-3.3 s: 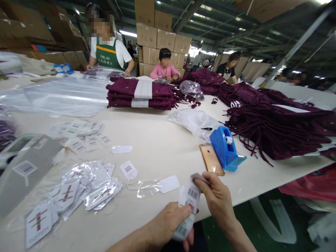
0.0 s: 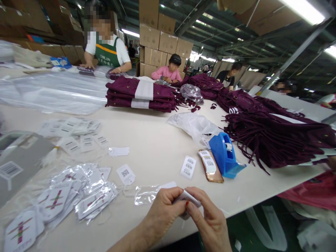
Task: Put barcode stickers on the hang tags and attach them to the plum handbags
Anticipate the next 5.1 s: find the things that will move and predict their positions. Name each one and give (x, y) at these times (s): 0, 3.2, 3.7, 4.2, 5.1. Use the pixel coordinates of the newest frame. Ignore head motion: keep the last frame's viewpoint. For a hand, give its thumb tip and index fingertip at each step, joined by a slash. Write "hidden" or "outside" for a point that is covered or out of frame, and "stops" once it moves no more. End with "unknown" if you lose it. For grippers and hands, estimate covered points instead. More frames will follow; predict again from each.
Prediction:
sticker strip with large barcodes: (189, 202) hidden hidden hidden (170, 169)

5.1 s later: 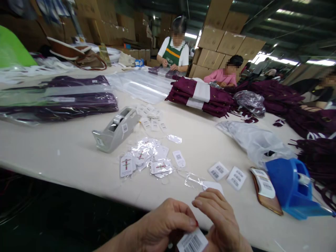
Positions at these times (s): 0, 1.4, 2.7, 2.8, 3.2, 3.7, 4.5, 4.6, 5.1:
single barcode sticker: (192, 242) hidden (187, 210) (184, 204) (197, 210) (219, 189) (216, 189) stops
left hand: (194, 232)/(192, 230) (127, 209)/(125, 227) (186, 204)/(178, 212) (185, 201)/(176, 210) (194, 207)/(189, 213) (209, 196)/(212, 199) (209, 198)/(214, 192) (208, 198)/(214, 192) (203, 196)/(213, 191)

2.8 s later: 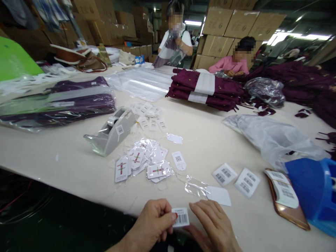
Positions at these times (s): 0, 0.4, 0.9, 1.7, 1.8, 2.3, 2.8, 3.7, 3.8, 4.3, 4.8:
single barcode sticker: (180, 217) (194, 226) (221, 199) (218, 199) (218, 199) (215, 199) (212, 196) (208, 191) (204, 190) (197, 187) (200, 186)
white hang tag in clear sleeve: (218, 195) (218, 195) (218, 195) (218, 195) (218, 195) (218, 195) (218, 195) (212, 192) (209, 191) (200, 188) (203, 188)
left hand: (181, 215)/(172, 223) (193, 221)/(187, 227) (213, 206)/(217, 210) (212, 208)/(219, 201) (212, 208)/(219, 201) (206, 206)/(218, 200) (202, 203)/(213, 201) (202, 194)/(205, 184) (202, 194)/(205, 184) (199, 189)/(199, 182) (202, 196)/(203, 191)
right hand: (190, 226)/(192, 209) (205, 221)/(202, 225) (232, 193)/(231, 199) (225, 193)/(224, 198) (225, 193)/(224, 198) (224, 193)/(222, 195) (218, 206)/(221, 194) (228, 206)/(227, 197) (223, 206)/(222, 196) (218, 206)/(218, 195) (222, 204)/(220, 192)

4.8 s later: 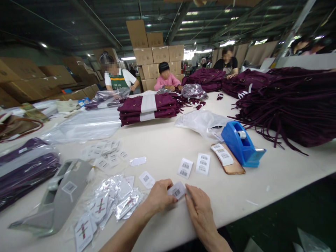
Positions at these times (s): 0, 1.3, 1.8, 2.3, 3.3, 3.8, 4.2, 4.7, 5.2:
single barcode sticker: (177, 191) (194, 155) (187, 142) stops
white hang tag in clear sleeve: (177, 191) (192, 154) (187, 142) stops
left hand: (174, 200)/(173, 195) (169, 156)/(168, 162) (169, 203)/(170, 181) (168, 242)/(177, 217) unknown
right hand: (189, 195)/(185, 187) (195, 148)/(199, 149) (212, 203)/(208, 192) (218, 222)/(209, 212) (215, 200)/(212, 194) (214, 194)/(210, 193) (214, 194)/(211, 190) (195, 172)/(195, 170) (147, 185)/(150, 180)

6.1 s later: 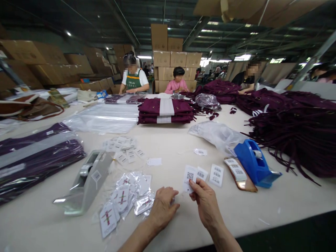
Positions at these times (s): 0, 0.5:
white hang tag with QR code: (190, 178) (201, 164)
sleeved hang tag with red and green cross: (144, 204) (176, 203)
left hand: (175, 205)/(178, 194) (176, 188)/(175, 191)
right hand: (189, 181)/(188, 182) (200, 168)/(201, 168)

